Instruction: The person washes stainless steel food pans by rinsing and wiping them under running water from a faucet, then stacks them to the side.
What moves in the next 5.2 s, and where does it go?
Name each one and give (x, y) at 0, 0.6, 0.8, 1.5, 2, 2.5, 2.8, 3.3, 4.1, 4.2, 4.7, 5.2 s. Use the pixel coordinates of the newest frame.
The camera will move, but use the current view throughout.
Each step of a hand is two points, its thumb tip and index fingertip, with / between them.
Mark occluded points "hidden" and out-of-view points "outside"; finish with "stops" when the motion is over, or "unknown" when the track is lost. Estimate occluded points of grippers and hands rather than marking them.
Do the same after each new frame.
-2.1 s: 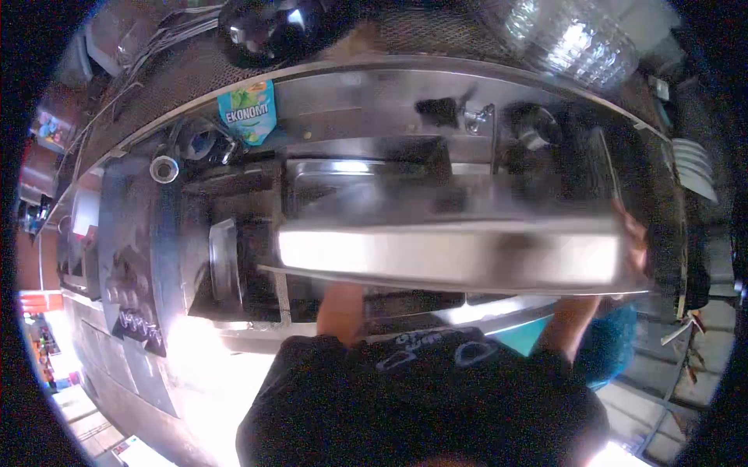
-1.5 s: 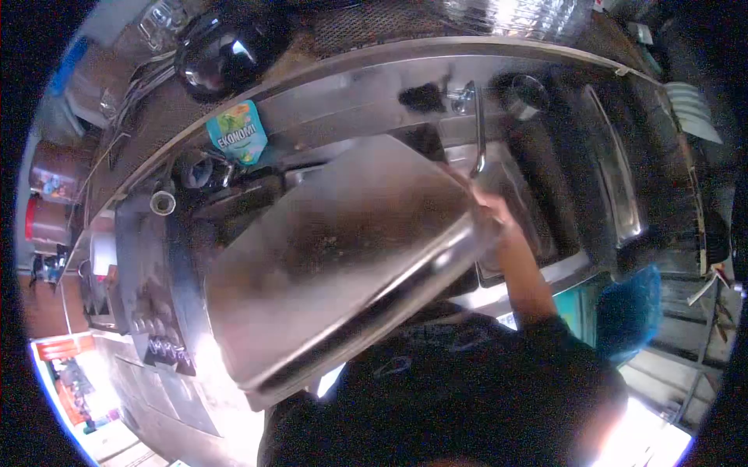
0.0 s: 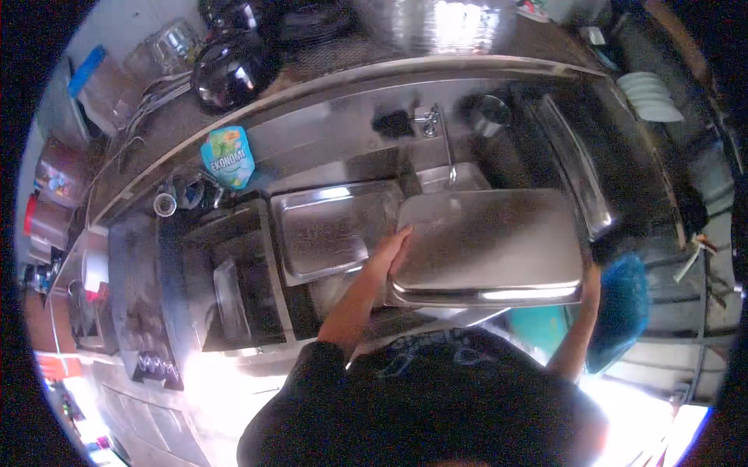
deep stainless steel food pan: (489, 245) (493, 226) (483, 224) (588, 234) (609, 197) (593, 168) (593, 169) (588, 161) stops
shallow stainless steel food pan: (453, 179) (453, 179) (453, 179) (453, 179) (453, 179) (453, 179) (453, 179) (453, 179) (500, 237) (504, 239) (518, 259) (517, 257)
left hand: (411, 230)/(412, 237) (369, 228)/(381, 232) (349, 216)/(367, 213) (560, 185)/(562, 181) (507, 244)/(502, 234) (426, 388)/(422, 386) (433, 388)/(428, 386) (397, 383)/(393, 380) (424, 411)/(423, 409) (423, 401)/(423, 399) (528, 298)/(516, 286) (533, 273)/(520, 271)
right hand: (590, 254)/(582, 253) (601, 277)/(587, 289) (586, 292)/(571, 306) (612, 304)/(609, 298) (629, 268)/(619, 260) (620, 218)/(611, 213) (617, 220)/(609, 214) (594, 245)/(590, 244) (523, 233)/(523, 237) (528, 230)/(526, 233) (546, 222)/(541, 222) (582, 234)/(564, 233)

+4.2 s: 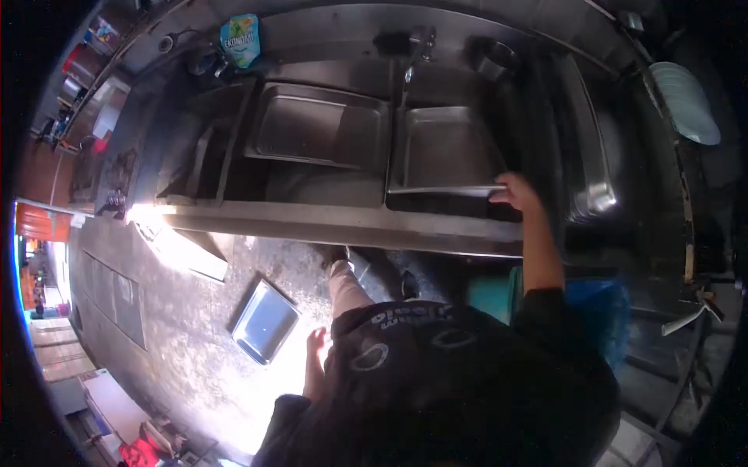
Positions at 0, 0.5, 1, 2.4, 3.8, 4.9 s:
shallow stainless steel food pan: (446, 152) (455, 177) (463, 185) (317, 122) (396, 123) (402, 134)
left hand: (323, 329)/(326, 329) (444, 219)/(433, 197) (457, 185)/(445, 182) (232, 103)/(243, 106) (317, 99)/(320, 104) (307, 121)/(317, 124)
right hand: (497, 178)/(495, 182) (509, 156)/(506, 158) (542, 165)/(523, 166) (419, 99)/(413, 107) (355, 82)/(371, 71) (328, 107)/(337, 93)

